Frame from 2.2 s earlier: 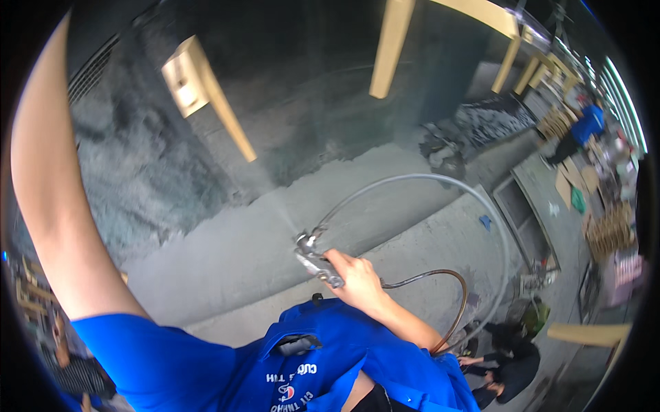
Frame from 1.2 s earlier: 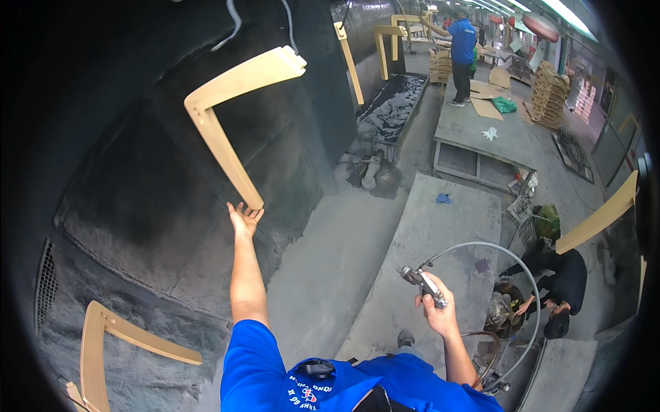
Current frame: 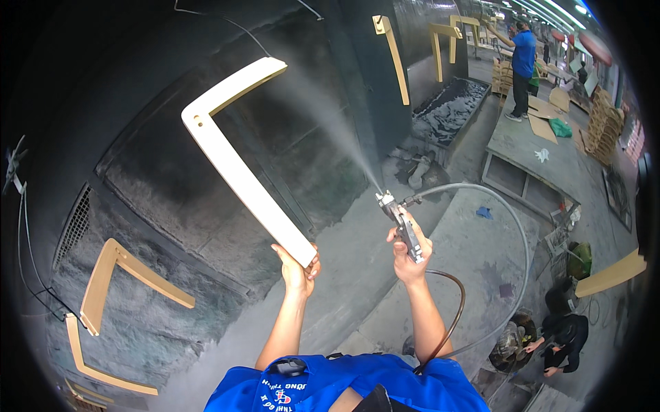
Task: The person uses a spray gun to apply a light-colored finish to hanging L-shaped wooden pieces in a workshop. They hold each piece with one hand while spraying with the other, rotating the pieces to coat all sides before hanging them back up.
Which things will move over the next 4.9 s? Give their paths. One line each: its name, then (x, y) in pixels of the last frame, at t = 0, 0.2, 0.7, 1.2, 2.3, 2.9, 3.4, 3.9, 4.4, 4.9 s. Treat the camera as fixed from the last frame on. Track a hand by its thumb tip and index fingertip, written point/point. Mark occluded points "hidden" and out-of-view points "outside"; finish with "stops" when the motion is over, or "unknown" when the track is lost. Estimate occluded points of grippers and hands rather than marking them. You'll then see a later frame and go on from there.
metal spray gun with hoses: (399, 219) (391, 231) (458, 136) (453, 47) outside (429, 274) (445, 259) (424, 283) (457, 285) (452, 296)
L-shaped wooden piece: (199, 116) (189, 119) (194, 114) (198, 114) (220, 115) (207, 120) (195, 125) (190, 127) (178, 140) (187, 123)
left hand: (269, 246)/(309, 247) (268, 248)/(305, 245) (259, 235)/(283, 228) (254, 227)/(267, 220) (237, 222)/(250, 219) (250, 235)/(260, 230) (237, 240)/(249, 233) (231, 241)/(244, 234) (253, 244)/(273, 244) (257, 246)/(276, 236)
right hand: (390, 241)/(402, 210) (395, 256)/(393, 219) (485, 171)/(450, 126) (477, 52)/(444, 52) outside/(309, 14) (453, 302)/(428, 289) (465, 287)/(434, 269) (431, 298)/(437, 299) (477, 311)/(448, 300) (467, 339)/(440, 307)

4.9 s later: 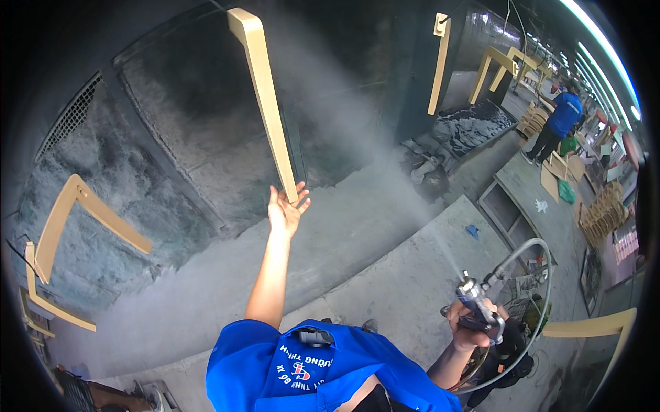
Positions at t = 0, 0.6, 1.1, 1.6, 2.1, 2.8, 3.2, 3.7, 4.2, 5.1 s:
metal spray gun with hoses: (477, 306) (444, 298) (434, 287) (434, 273) (438, 239) (451, 238) (451, 243) (383, 233) (356, 251) (454, 251)
L-shaped wooden piece: (249, 31) (258, 31) (257, 24) (234, 36) (195, 53) (225, 34) (230, 24) (210, 22) (195, 55) (193, 38)
left hand: (271, 187)/(294, 183) (269, 164)/(299, 162) (272, 152)/(299, 144) (238, 147)/(253, 143) (85, 110)/(76, 118) (104, 115)/(101, 142) (118, 112)/(116, 135) (170, 70)/(163, 110) (200, 47)/(173, 98) (67, 136)/(69, 135)
right hand: (484, 348)/(459, 312) (448, 326)/(444, 310) (432, 311)/(436, 299) (441, 302)/(430, 288) (454, 262)/(426, 250) (482, 272)/(435, 253) (483, 276)/(440, 258) (377, 256)/(391, 234) (352, 265)/(365, 256) (484, 289)/(440, 262)

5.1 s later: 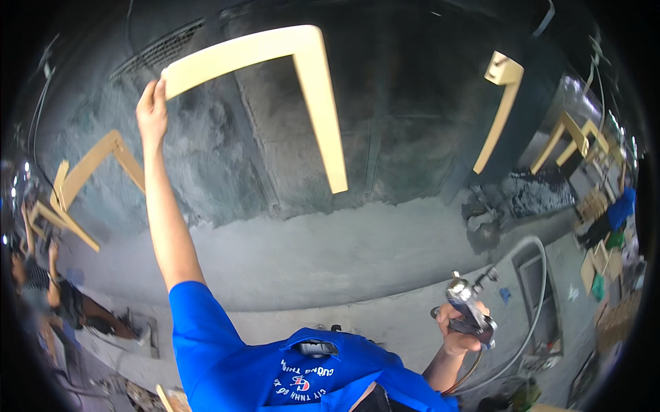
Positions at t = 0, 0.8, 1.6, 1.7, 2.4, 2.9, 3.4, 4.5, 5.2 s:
metal spray gun with hoses: (467, 307) (374, 307) (315, 356) (314, 355) (379, 326) (388, 323) (380, 318) (328, 330) (347, 331)
L-shaped wooden piece: (305, 41) (225, 65) stops
L-shaped wooden piece: (164, 399) (164, 399) (150, 385) (148, 378) (119, 163) (116, 156) (120, 187) outside outside
left hand: (162, 82)/(163, 81) (260, 387)/(262, 390) (235, 408)/(230, 411) (233, 405)/(227, 408) (175, 267)/(167, 268) (177, 251)/(170, 252) (196, 276)/(185, 276) (237, 409)/outside outside
right hand: (477, 349)/(452, 312) (370, 308)/(381, 317) (306, 362)/(324, 360) (305, 361)/(323, 360) (371, 328)/(378, 335) (381, 326)/(387, 332) (372, 320)/(380, 329) (326, 336)/(341, 335) (344, 339)/(359, 334)

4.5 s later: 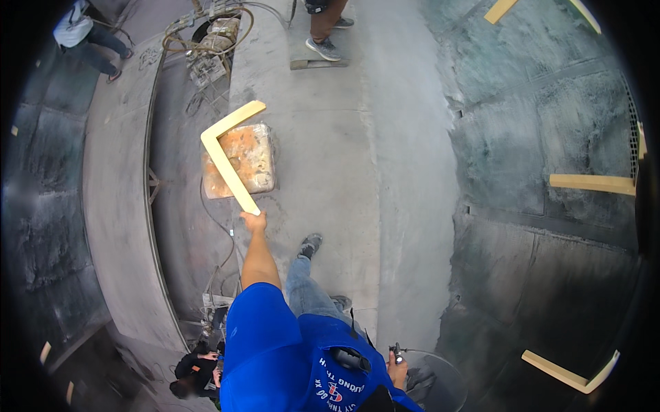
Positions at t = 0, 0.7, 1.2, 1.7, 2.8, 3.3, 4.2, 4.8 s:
metal spray gun with hoses: (396, 353) (392, 365) (395, 346) (395, 356) outside outside outside outside
L-shaped wooden piece: (209, 137) (216, 132) (207, 158) hidden hidden hidden hidden hidden
left hand: (264, 212)/(246, 212) (256, 215)/(256, 213) (257, 224)/(261, 232) (379, 231)/(374, 231) unknown
right hand: (391, 353)/(390, 362) (386, 365)/(388, 373) (387, 347)/(393, 354) (391, 354)/(388, 357) outside outside outside outside

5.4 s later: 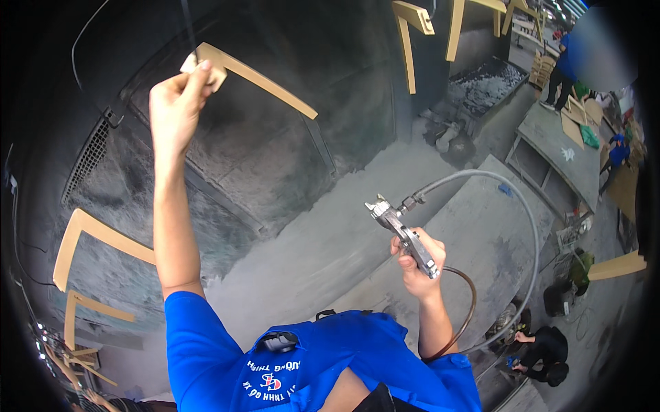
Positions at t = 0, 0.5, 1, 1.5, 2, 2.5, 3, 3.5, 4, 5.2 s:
metal spray gun with hoses: (400, 231) (418, 219) (431, 240) (409, 262) (449, 197) (338, 258) (334, 251) (548, 99) hidden (477, 340)
L-shaped wooden piece: (208, 56) (176, 81) (168, 102) (155, 120) (152, 112) (153, 109) (159, 108) (173, 119) (188, 126) (168, 97)
left hand: (210, 61)/(211, 88) (264, 63)/(266, 56) (223, 173)/(244, 157) (193, 207)/(203, 189) (191, 211)/(202, 196) (199, 214)/(212, 194) (203, 212)/(223, 193) (186, 202)/(189, 185) (162, 216)/(162, 203) (223, 295)/(216, 267)
right hand: (387, 255)/(399, 243) (405, 242)/(420, 233) (437, 301)/(440, 220) (437, 331)/(417, 236) (454, 241)/(458, 179) (350, 296)/(347, 250) (338, 283)/(340, 243) (586, 192)/(567, 94) unknown

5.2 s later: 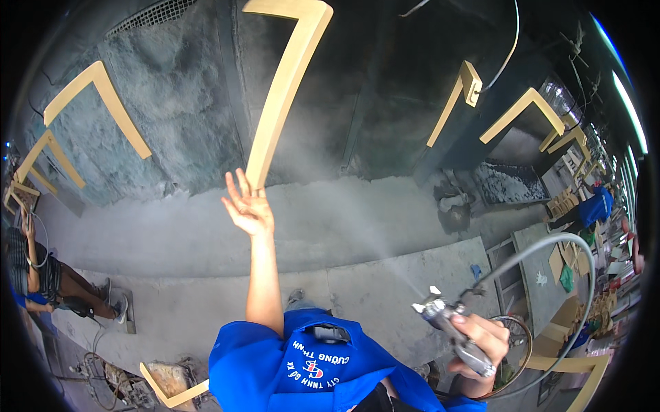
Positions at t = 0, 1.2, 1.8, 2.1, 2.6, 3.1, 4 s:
metal spray gun with hoses: (449, 324) (479, 240) (494, 222) (473, 231) (499, 221) (498, 231) (497, 214)
L-shaped wooden piece: (312, 16) (474, 69) stops
L-shaped wooden piece: (465, 72) (464, 73) (431, 51) (426, 48) (433, 56) (443, 58) (453, 65)
left hand: (220, 200)/(228, 173) (461, 98)/(443, 99) (376, 41)/(368, 48) (365, 37)/(357, 44) (365, 40)/(359, 47) (384, 48)/(375, 59) (434, 66)/(424, 81)
right hand: (435, 363)/(454, 319) (475, 244)/(472, 248) (489, 231)/(492, 228) (470, 233)/(469, 238) (497, 231)/(493, 228) (503, 248)/(488, 240) (494, 222)/(493, 222)

